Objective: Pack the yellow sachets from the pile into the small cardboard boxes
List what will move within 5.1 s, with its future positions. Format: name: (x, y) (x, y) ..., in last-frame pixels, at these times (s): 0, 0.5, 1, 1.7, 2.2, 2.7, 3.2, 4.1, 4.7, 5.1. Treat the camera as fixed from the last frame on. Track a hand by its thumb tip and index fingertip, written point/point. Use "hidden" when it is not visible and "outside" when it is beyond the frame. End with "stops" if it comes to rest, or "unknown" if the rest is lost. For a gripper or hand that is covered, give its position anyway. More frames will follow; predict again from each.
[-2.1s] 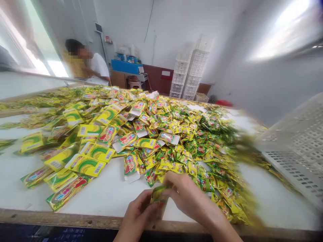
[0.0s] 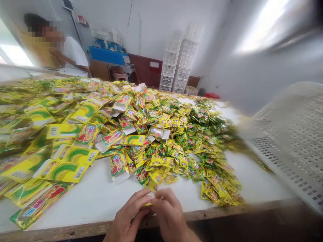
yellow-green cardboard box: (119, 165) (119, 165) (119, 165) (107, 193) (108, 193) (111, 192) (113, 196) (124, 217) (126, 231) (125, 225)
bunch of yellow-green sachets: hidden hidden hidden (167, 179) (155, 193) (141, 172) (141, 178) (129, 192) hidden hidden
right hand: (157, 207)/(149, 203) (162, 181)/(153, 172) (174, 182)/(159, 177) (164, 179)/(163, 183) (154, 195)/(154, 186) (141, 173)/(145, 167) (139, 177)/(141, 177) (135, 191)/(131, 190) unknown

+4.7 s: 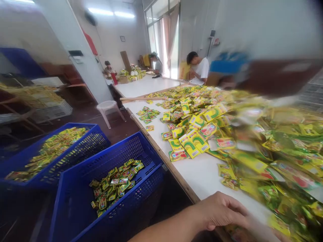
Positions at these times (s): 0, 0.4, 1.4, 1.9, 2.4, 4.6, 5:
yellow-green cardboard box: (237, 232) (247, 229) (256, 218) hidden hidden hidden hidden
yellow-green cardboard box: (176, 145) (176, 145) (176, 145) (176, 145) (176, 145) (175, 142) (178, 130)
bunch of yellow-green sachets: hidden hidden hidden hidden (260, 208) hidden outside
left hand: (256, 226)/(255, 217) (255, 212)/(253, 208) (243, 210)/(255, 209) unknown

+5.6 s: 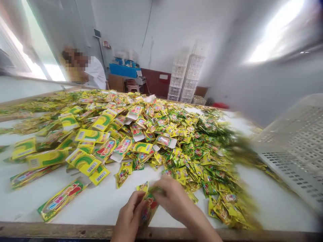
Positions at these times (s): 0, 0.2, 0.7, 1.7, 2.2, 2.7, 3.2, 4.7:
yellow-green cardboard box: (147, 208) (146, 207) (143, 209) (144, 209) (142, 210) (141, 205) (144, 207) hidden
bunch of yellow-green sachets: (155, 192) (150, 196) (143, 197) hidden hidden hidden hidden hidden
left hand: (148, 200)/(149, 196) (151, 207)/(152, 198) (149, 206)/(152, 194) (142, 200)/(149, 191) (140, 197)/(145, 184) (138, 200)/(140, 190) (144, 194)/(148, 185) (66, 187)/(71, 175)
right hand: (158, 194)/(153, 195) (157, 197)/(149, 192) (151, 198)/(145, 193) (151, 208)/(149, 203) (140, 200)/(140, 192) (148, 190)/(145, 189) (150, 193)/(150, 190) (170, 199)/(169, 192)

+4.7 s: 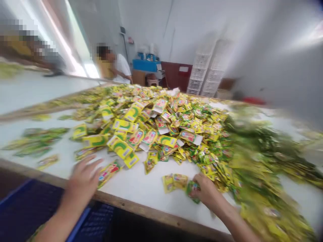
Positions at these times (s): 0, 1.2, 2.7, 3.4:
yellow-green cardboard box: (120, 147) (171, 183) (177, 197) (177, 196)
bunch of yellow-green sachets: (193, 191) (189, 181) hidden hidden
left hand: (107, 165)/(111, 155) (172, 187)/(168, 180) (168, 184)/(177, 177) (174, 184)/(175, 178)
right hand: (193, 193)/(193, 186) (185, 185)/(185, 176) (185, 186)/(183, 188) (177, 188)/(176, 184)

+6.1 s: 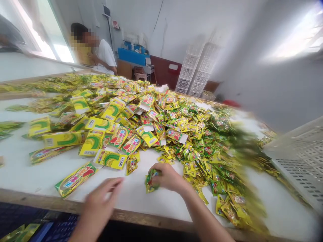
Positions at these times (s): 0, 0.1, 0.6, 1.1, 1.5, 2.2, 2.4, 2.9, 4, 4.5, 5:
yellow-green cardboard box: (112, 159) (112, 159) (111, 162) (103, 168) (151, 189) (155, 198) (154, 197) (153, 199) (153, 195) hidden hidden
bunch of yellow-green sachets: (152, 180) (152, 182) (150, 185) (156, 178) (161, 171) (156, 187) hidden hidden hidden hidden hidden
bunch of yellow-green sachets: hidden hidden hidden hidden hidden hidden hidden hidden (191, 154) (190, 161) (166, 185)
left hand: (131, 182)/(134, 179) (136, 177)/(140, 174) (99, 172)/(108, 158) (108, 165)/(101, 163) (152, 185)/(153, 178) (160, 197)/(160, 195) (160, 197)/(161, 191) (151, 188)/(153, 180) (156, 191)/(163, 181) unknown
right hand: (153, 181)/(148, 175) (155, 184)/(148, 176) (156, 187)/(150, 179) (159, 208)/(156, 212) (164, 175)/(163, 169) (163, 187)/(161, 190) (160, 195)/(158, 201) (162, 188)/(157, 183) (187, 161)/(184, 155) (190, 156)/(189, 161) (169, 178)/(167, 181)

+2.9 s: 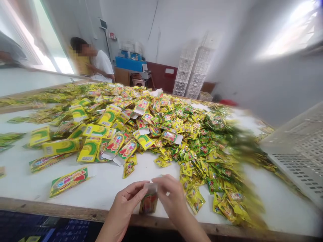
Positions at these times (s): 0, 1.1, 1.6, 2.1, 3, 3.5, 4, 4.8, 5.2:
yellow-green cardboard box: (69, 182) (69, 182) (69, 182) (69, 182) (69, 182) (69, 182) (64, 184) (158, 193) (157, 197)
bunch of yellow-green sachets: hidden (186, 155) (185, 161) (162, 186) (167, 185) (165, 185) (151, 220) (161, 181) hidden
left hand: (146, 189)/(149, 181) (152, 193)/(158, 182) unknown
right hand: (156, 189)/(151, 184) (182, 161)/(179, 155) (186, 157)/(185, 162) (165, 179)/(163, 182) (169, 180)/(168, 182) (163, 184)/(166, 179) (155, 222)/(154, 227) (167, 178)/(162, 176) (168, 180)/(166, 178)

